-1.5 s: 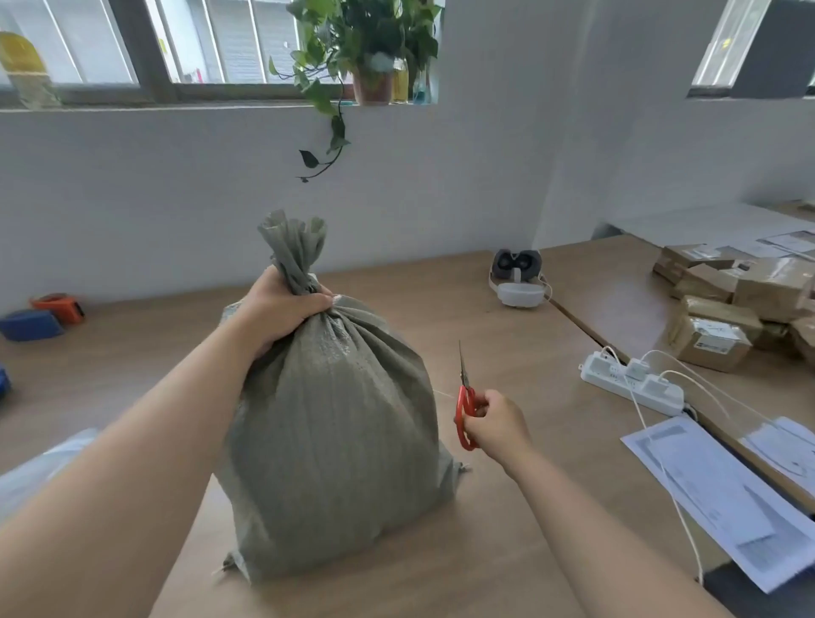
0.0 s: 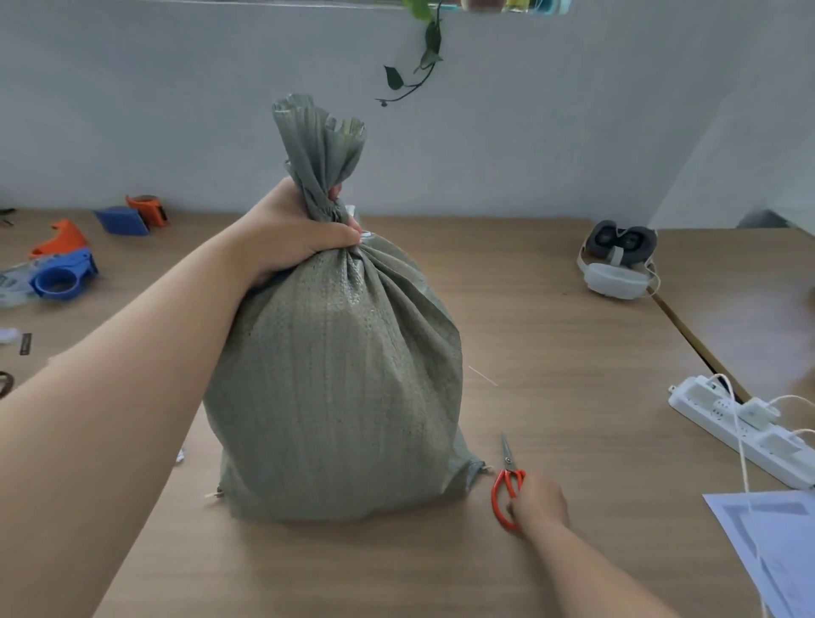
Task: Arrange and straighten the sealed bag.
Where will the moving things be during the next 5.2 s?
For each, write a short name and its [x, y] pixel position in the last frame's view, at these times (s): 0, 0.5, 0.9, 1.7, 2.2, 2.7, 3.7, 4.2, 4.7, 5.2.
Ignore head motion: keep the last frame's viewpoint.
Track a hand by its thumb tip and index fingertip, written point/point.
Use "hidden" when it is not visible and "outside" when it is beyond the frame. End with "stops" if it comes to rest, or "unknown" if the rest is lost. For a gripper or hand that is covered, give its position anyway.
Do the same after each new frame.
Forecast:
gray-green woven sack: [337, 376] [323, 387] [281, 402] [250, 405] [280, 399] [298, 390] [294, 206] [333, 197] [333, 191] [326, 204]
left hand: [364, 245]/[357, 220] [341, 248]/[330, 212] [295, 259]/[297, 221] [130, 309]/[159, 258] [133, 385]/[173, 349] [147, 380]/[207, 375] [175, 158]/[219, 171] [245, 165]/[273, 178] [256, 167]/[277, 176] [248, 187]/[270, 198]
right hand: [516, 497]/[522, 492] [496, 419]/[510, 412] [434, 296]/[450, 287] [329, 304]/[359, 272] [359, 393]/[382, 335] [377, 388]/[385, 350] [370, 217]/[374, 195] [387, 203]/[390, 189] [378, 197]/[384, 185] [374, 212]/[375, 196]

